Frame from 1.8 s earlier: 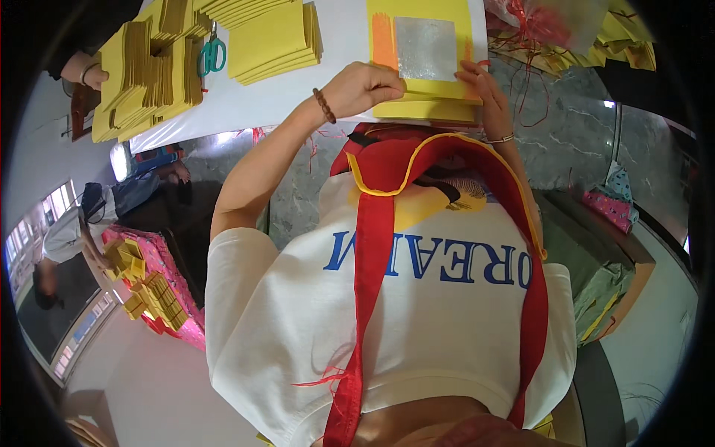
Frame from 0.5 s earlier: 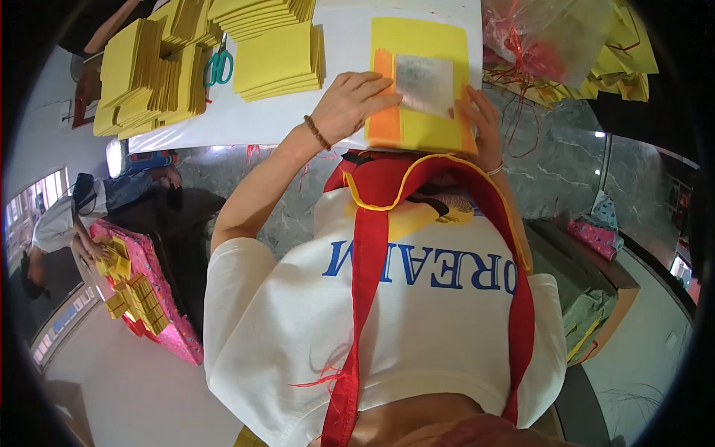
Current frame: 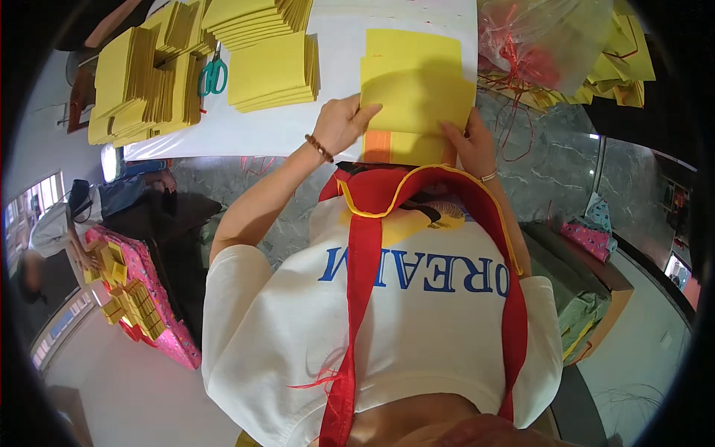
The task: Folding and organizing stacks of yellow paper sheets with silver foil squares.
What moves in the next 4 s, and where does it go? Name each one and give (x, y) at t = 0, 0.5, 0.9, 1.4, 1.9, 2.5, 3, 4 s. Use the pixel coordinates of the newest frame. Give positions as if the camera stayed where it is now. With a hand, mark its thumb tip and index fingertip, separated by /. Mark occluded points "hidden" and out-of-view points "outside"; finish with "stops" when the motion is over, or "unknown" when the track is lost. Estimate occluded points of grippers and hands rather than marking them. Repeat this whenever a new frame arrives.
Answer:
bundle of yellow paper sheets with silver foil: (417, 96) (411, 93) (408, 91) (410, 91) (411, 93) (397, 81) (263, 68) (267, 71)
left hand: (376, 108)/(367, 115) (377, 93)/(373, 97) (376, 91)/(371, 91) (422, 132)/(434, 97) (419, 135)/(431, 100) (386, 92)/(403, 75) (258, 84)/(271, 62) (281, 84)/(282, 65)
right hand: (444, 124)/(451, 102) (441, 114)/(446, 91) (438, 108)/(444, 88) (438, 106)/(445, 87) (421, 150)/(434, 117) (482, 122)/(467, 102) (476, 119)/(460, 109) (441, 134)/(441, 118)

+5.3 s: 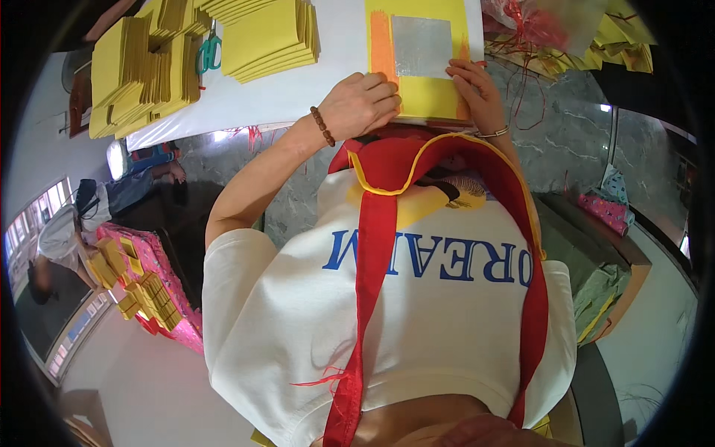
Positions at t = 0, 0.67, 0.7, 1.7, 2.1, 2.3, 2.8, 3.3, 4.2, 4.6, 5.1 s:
bundle of yellow paper sheets with silver foil: (421, 48) (421, 45) (421, 44) (417, 42) (416, 42) (417, 43) (418, 39) (420, 70) (419, 48) stops
left hand: (389, 112)/(396, 98) (385, 77)/(388, 79) (385, 77)/(388, 79) (390, 121)/(411, 100) (382, 117)/(410, 93) (390, 106)/(400, 93) (380, 78)/(385, 45) (367, 98)/(394, 86) (381, 49)/(372, 51) (379, 49)/(368, 46) (429, 77)/(436, 46)
right hand: (456, 80)/(449, 70) (453, 90)/(451, 70) (451, 91)/(451, 70) (450, 84)/(449, 70) (450, 83)/(447, 70) (454, 88)/(450, 71) (455, 82)/(450, 66) (453, 114)/(447, 94) (450, 63)/(457, 44) stops

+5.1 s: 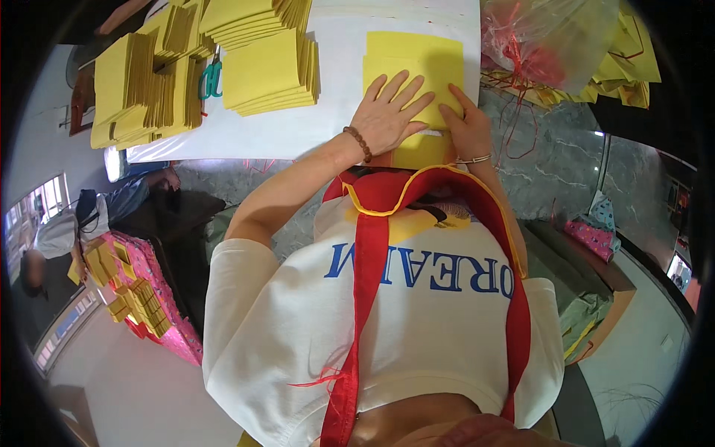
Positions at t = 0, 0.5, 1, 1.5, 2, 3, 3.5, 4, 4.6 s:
bundle of yellow paper sheets with silver foil: (413, 93) (411, 94) (408, 84) (263, 68) (267, 68) (258, 68) stops
left hand: (421, 125)/(430, 94) (421, 131)/(427, 96) (408, 103)/(421, 86) (257, 85)/(268, 63) (265, 93)/(274, 68) (384, 162)/(395, 143) (384, 137)/(385, 130) stops
right hand: (442, 106)/(451, 85) (422, 152)/(430, 121) (482, 116)/(467, 98) (476, 117)/(461, 105) (470, 119)/(457, 108) (443, 135)/(444, 121) (469, 125)/(445, 122) stops

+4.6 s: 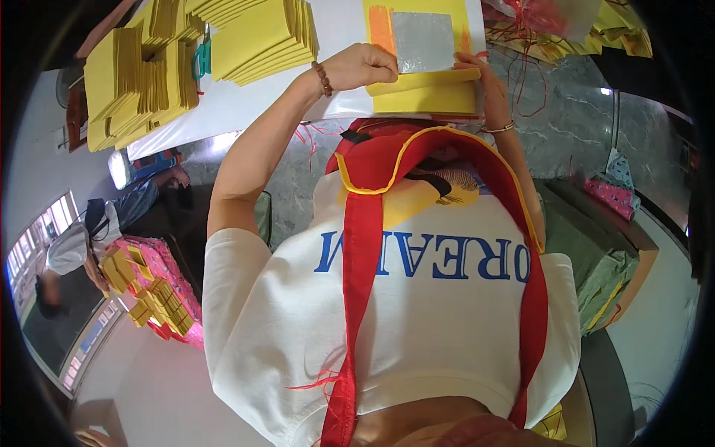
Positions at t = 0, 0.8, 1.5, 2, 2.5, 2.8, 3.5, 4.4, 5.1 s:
bundle of yellow paper sheets with silver foil: (422, 44) (423, 44) (421, 63) (421, 43) (419, 41) (421, 41) (421, 42) (251, 32) (259, 35)
left hand: (391, 80)/(392, 80) (394, 94)/(394, 88) (368, 91)/(396, 77) (383, 49)/(380, 51) (384, 41)/(378, 42) (422, 51)/(418, 24) (434, 76)/(434, 40) (240, 49)/(248, 22) (275, 59)/(265, 30)
right hand: (482, 67)/(456, 64) (461, 86)/(457, 71) (456, 102)/(450, 87) (456, 59)/(465, 36) (455, 52)/(464, 32) (455, 55)/(463, 38) (436, 99)/(444, 62) (468, 70)/(461, 58) (462, 71)/(459, 59)

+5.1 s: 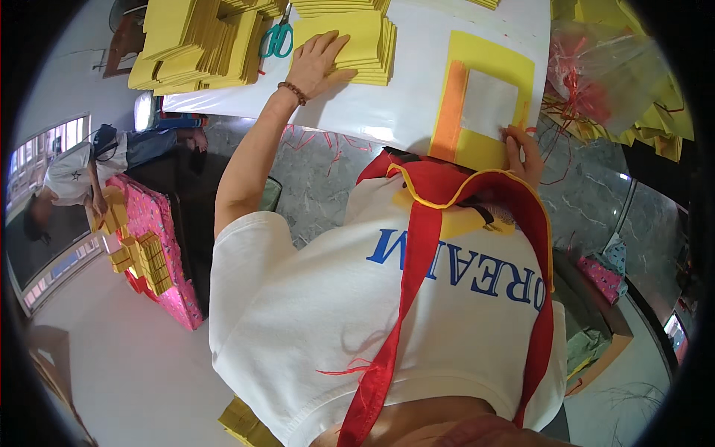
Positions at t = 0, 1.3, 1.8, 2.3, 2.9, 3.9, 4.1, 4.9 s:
bundle of yellow paper sheets with silver foil: (485, 103) (485, 103) (485, 103) (485, 103) (484, 106) (484, 103) (487, 104) (479, 120)
right hand: (510, 140)/(511, 129) (509, 137)/(509, 128) (506, 139)/(507, 128) (511, 145)/(516, 133) (515, 147)/(505, 138) (503, 154)/(506, 139) (502, 153)/(506, 139) (495, 170)/(497, 151)

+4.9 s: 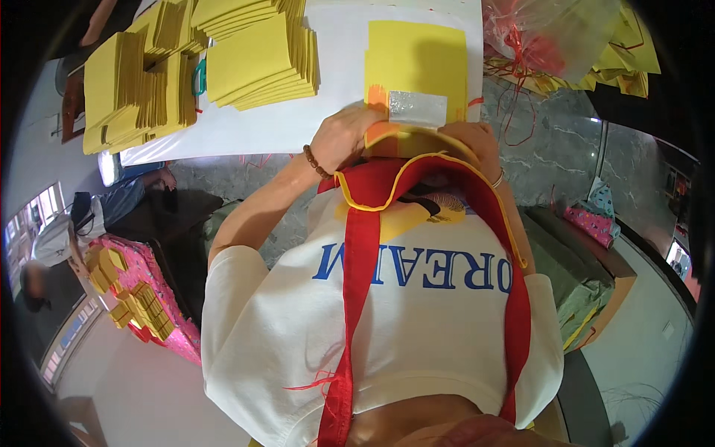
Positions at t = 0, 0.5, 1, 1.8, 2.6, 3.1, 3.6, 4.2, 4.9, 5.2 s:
bundle of yellow paper sheets with silver foil: (416, 106) (415, 88) (415, 86) (416, 88) (253, 34) (259, 56) (256, 56) stops
left hand: (377, 132)/(385, 115) (378, 82)/(375, 87) (368, 74)/(359, 63) (423, 122)/(433, 89) (243, 62)/(253, 29) (258, 84)/(272, 54) (261, 90)/(267, 49) (398, 158)/(415, 132) (397, 128)/(396, 128) (396, 126)/(393, 128)
right hand: (444, 153)/(443, 132) (446, 104)/(455, 82) (447, 102)/(454, 85) (423, 139)/(434, 108) (475, 119)/(477, 101) (462, 118)/(459, 109) (459, 121)/(462, 109) (447, 127)/(448, 117) (470, 114)/(451, 112) (474, 115)/(452, 113)

